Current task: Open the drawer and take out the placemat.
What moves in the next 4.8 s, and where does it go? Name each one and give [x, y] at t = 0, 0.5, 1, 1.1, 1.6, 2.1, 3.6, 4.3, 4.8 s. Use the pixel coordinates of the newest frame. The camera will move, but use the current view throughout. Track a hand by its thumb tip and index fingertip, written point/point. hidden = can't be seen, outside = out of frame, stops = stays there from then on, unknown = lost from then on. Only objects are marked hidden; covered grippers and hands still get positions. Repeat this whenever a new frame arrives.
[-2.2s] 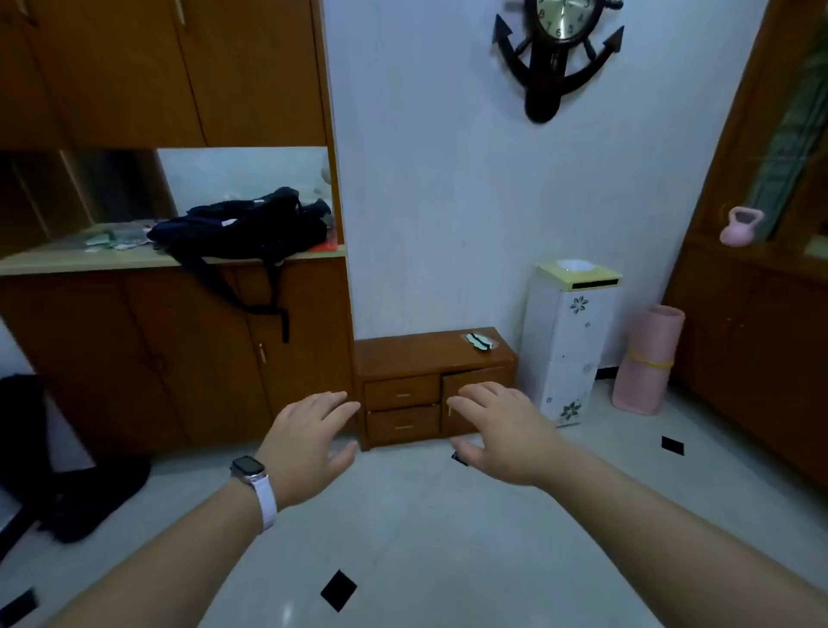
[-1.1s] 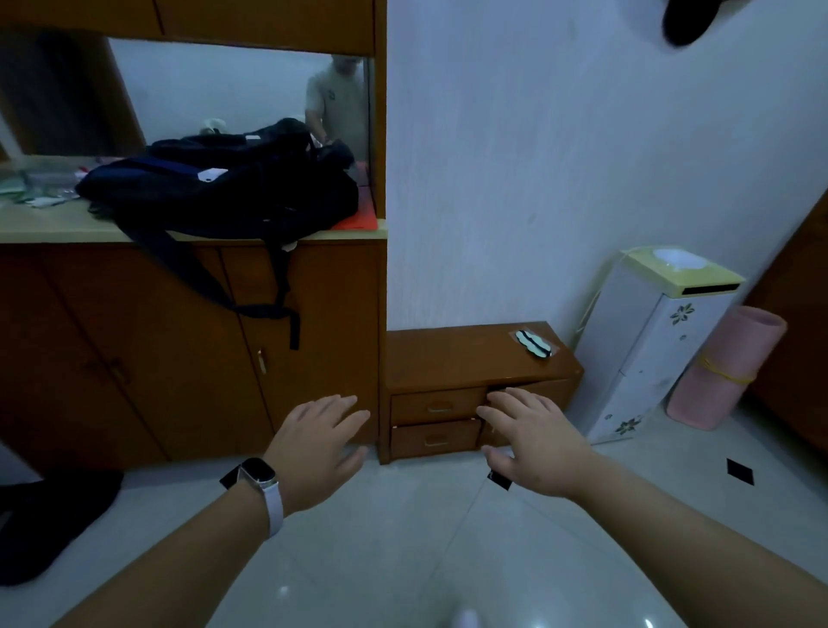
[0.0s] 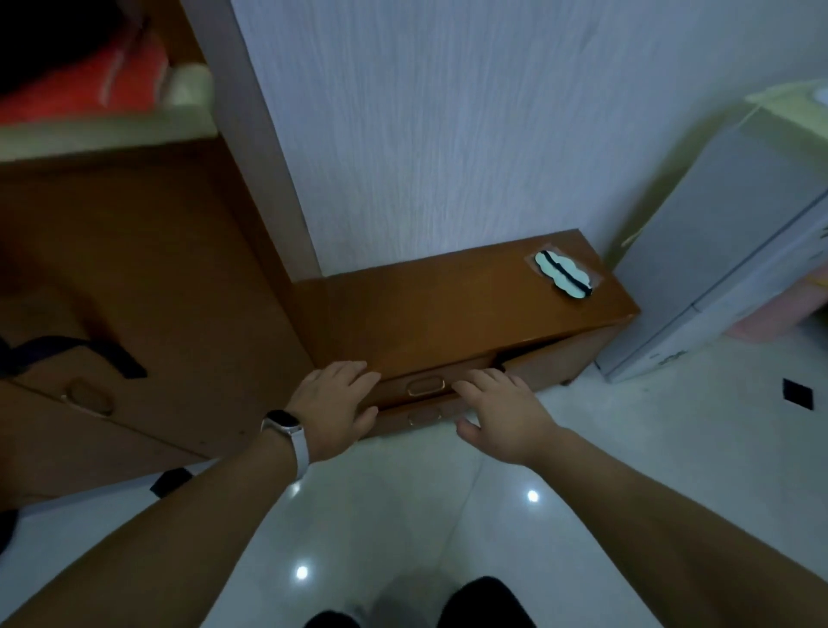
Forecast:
wooden drawer with brass handle: [424, 385] [424, 385] [426, 382] [427, 383] [431, 403] [440, 437] [443, 446] stops
left hand: [375, 405]/[376, 369] [395, 383]/[394, 358] stops
right hand: [457, 416]/[455, 387] [424, 410]/[426, 393] [414, 409]/[414, 394] [415, 410]/[415, 396] [422, 437]/[424, 423] [436, 475]/[436, 463] [483, 417]/[481, 392] [488, 424]/[466, 402] [481, 410]/[478, 399]

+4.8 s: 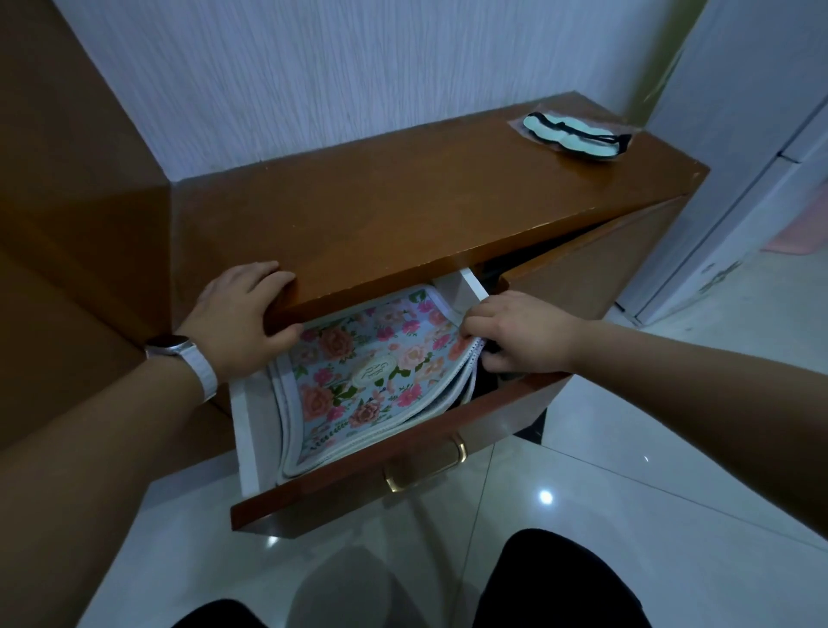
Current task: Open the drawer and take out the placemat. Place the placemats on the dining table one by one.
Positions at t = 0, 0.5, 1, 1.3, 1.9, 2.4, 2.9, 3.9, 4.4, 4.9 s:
stack of floral placemats: [375, 373] [386, 348] [397, 353] [414, 353] [409, 445] [397, 457] [405, 455] [308, 258] hidden hidden
blue placemat with pink roses: [375, 366] [381, 320] [389, 338] [413, 328] [409, 432] [396, 443] [404, 443] [325, 214] hidden hidden
left hand: [299, 325]/[286, 273] [377, 365]/[367, 312] [347, 425]/[346, 385] [320, 410]/[324, 382] [360, 564]/[343, 516] [312, 538]/[275, 534] [298, 536]/[296, 522] unknown
right hand: [475, 356]/[464, 339] [453, 312]/[444, 305] [484, 328]/[479, 314] [520, 321]/[515, 306] [553, 465]/[543, 426] [535, 430]/[543, 432] [516, 436]/[532, 425] unknown

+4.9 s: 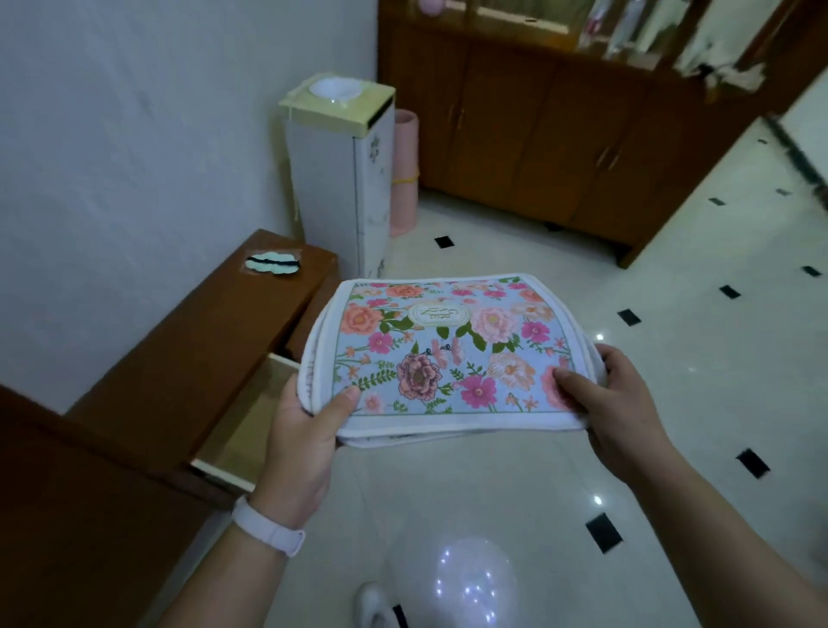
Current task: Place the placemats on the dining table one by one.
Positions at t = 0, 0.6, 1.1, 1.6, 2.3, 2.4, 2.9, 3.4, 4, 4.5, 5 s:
stack of floral placemats: [450, 359] outside outside outside outside outside outside outside outside outside outside
blue placemat with pink roses: [450, 350] outside outside outside outside outside outside outside outside outside outside
left hand: [354, 393]/[342, 359] outside outside outside outside outside outside outside outside outside outside
right hand: [554, 371]/[568, 354] outside unknown

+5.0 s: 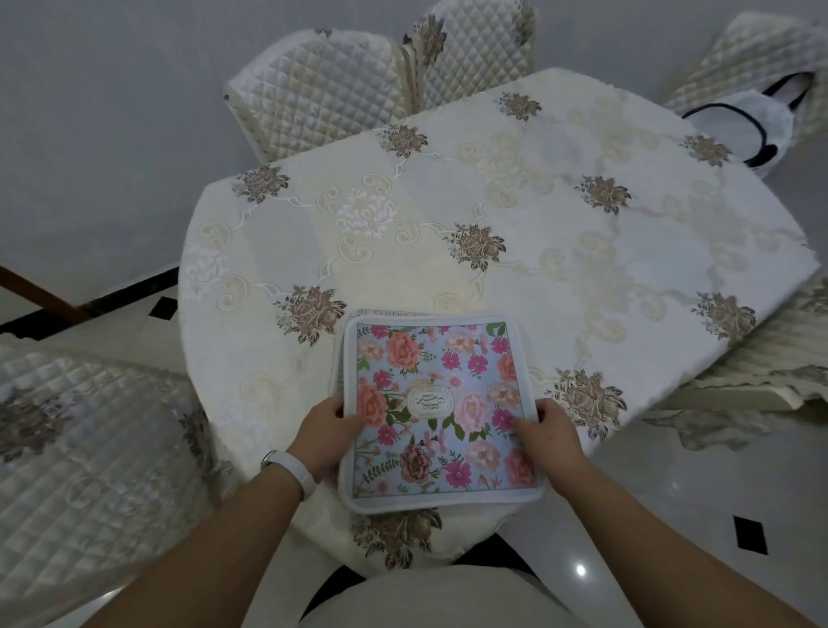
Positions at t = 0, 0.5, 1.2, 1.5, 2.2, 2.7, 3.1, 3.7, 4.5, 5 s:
blue placemat with pink roses: [437, 408] [471, 430] [682, 521] outside outside outside outside outside outside outside
left hand: [366, 411]/[366, 404] [403, 420]/[406, 413] [597, 486]/[600, 473] [780, 552]/[771, 535] outside outside outside outside outside outside
right hand: [511, 417]/[520, 412] [557, 464]/[559, 454] [785, 606]/[790, 596] outside outside outside outside outside outside outside

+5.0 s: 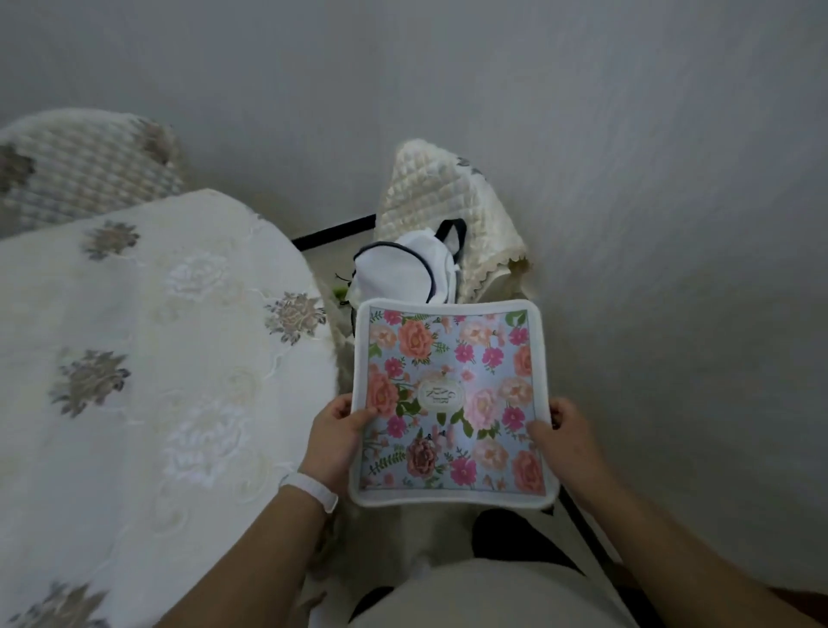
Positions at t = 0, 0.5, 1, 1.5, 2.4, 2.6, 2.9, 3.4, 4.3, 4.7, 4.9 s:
blue placemat with pink roses: [446, 400] [413, 341] [350, 333] [283, 304] [231, 318] [228, 323] [234, 326] stops
left hand: [375, 410]/[375, 404] [363, 354]/[360, 350] [295, 354]/[293, 349] [217, 326]/[216, 317] [160, 336]/[159, 324] [157, 339]/[156, 334] [157, 342]/[138, 347] [230, 312]/[217, 301] [175, 300]/[144, 296] [198, 336]/[160, 327] [230, 346]/[207, 328]
right hand: [530, 420]/[531, 412] [486, 320]/[484, 314] [423, 299]/[421, 292] [349, 278]/[345, 272] [294, 293]/[294, 289] [294, 297]/[295, 294] [295, 292]/[297, 281] [245, 314]/[236, 297] [254, 263]/[257, 241] [271, 306]/[266, 280] [264, 337]/[250, 317]

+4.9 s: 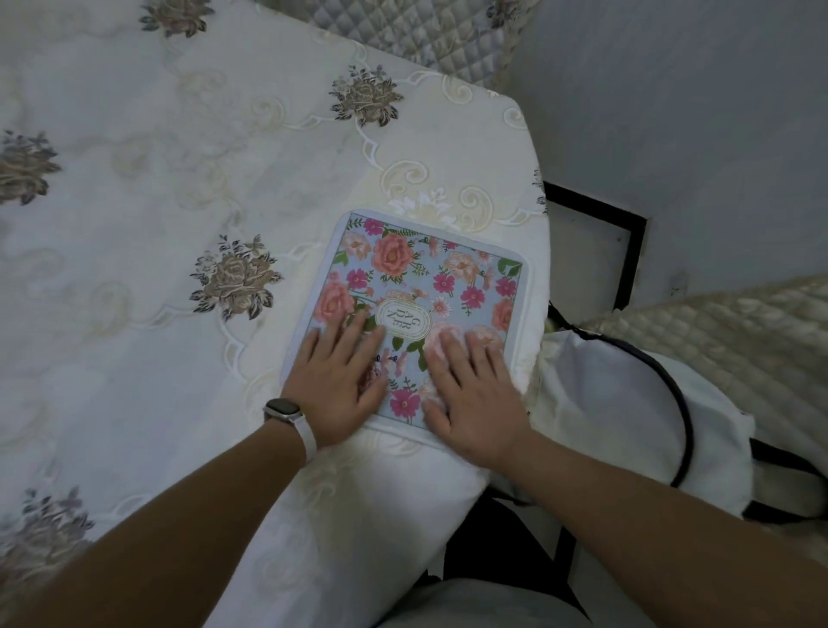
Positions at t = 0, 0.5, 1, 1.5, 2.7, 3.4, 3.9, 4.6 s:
left hand: [383, 372]/[378, 322] [383, 304]/[375, 259] [365, 342]/[345, 293] [386, 463]/[374, 417] outside outside outside outside
right hand: [424, 397]/[431, 346] [405, 299]/[424, 252] [487, 357]/[518, 317] [504, 444]/[500, 404] outside outside outside outside

